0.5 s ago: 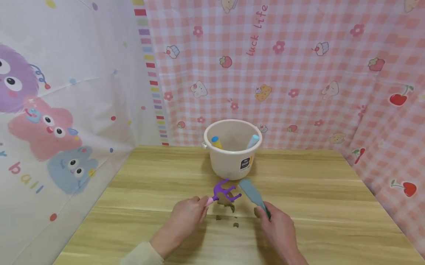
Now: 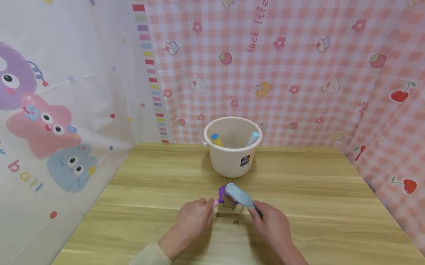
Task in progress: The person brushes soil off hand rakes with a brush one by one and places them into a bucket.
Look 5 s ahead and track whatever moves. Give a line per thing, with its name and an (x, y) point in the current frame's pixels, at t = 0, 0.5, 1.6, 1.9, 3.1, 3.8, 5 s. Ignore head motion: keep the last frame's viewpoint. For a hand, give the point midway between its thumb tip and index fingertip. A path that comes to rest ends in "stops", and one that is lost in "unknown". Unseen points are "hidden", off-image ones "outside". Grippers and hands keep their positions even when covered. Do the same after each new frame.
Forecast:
blue-gray brush: (247, 202) (243, 203) (243, 203) (243, 201) (246, 198) (253, 194) (249, 195)
right hand: (246, 202) (243, 204) (243, 203) (243, 202) (245, 198) (251, 194) (248, 195)

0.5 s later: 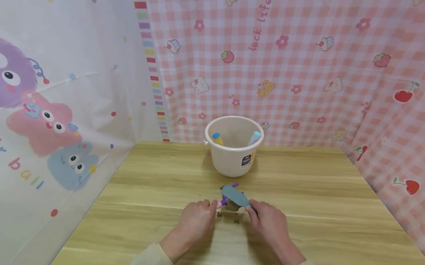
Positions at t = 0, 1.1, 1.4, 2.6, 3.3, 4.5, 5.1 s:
blue-gray brush: (244, 202) (244, 202) (244, 201) (247, 198) (254, 193) (250, 194) (255, 193)
right hand: (244, 203) (244, 202) (244, 201) (246, 197) (252, 194) (249, 194) (254, 195)

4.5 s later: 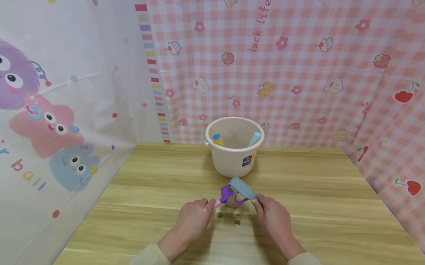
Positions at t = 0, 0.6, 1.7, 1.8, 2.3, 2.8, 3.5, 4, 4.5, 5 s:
blue-gray brush: (251, 195) (255, 194) (251, 196) (242, 202) (250, 198) (246, 200) (249, 198) (244, 203) stops
right hand: (250, 195) (255, 195) (250, 196) (245, 199) (250, 198) (247, 200) stops

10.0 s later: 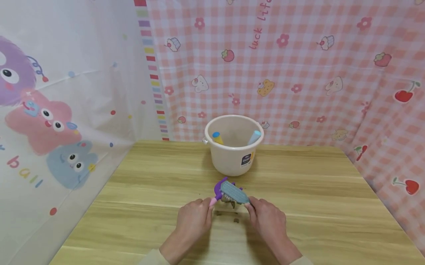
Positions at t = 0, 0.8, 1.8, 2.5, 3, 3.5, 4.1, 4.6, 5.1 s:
blue-gray brush: (243, 198) (245, 196) (248, 195) (247, 198) (248, 196) (256, 194) (256, 193) (256, 194) (240, 202)
right hand: (244, 200) (245, 198) (247, 197) (246, 198) (248, 198) (255, 196) (256, 194) (253, 198) (240, 202)

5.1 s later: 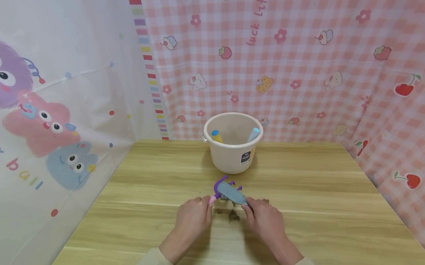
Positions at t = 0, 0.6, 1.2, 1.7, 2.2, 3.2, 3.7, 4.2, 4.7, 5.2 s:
blue-gray brush: (240, 199) (236, 202) (242, 198) (243, 197) (244, 196) (248, 193) (259, 190) (250, 194) (256, 192) (250, 192)
right hand: (240, 200) (239, 202) (242, 201) (243, 199) (244, 198) (247, 197) (258, 192) (249, 196) (255, 195) (248, 193)

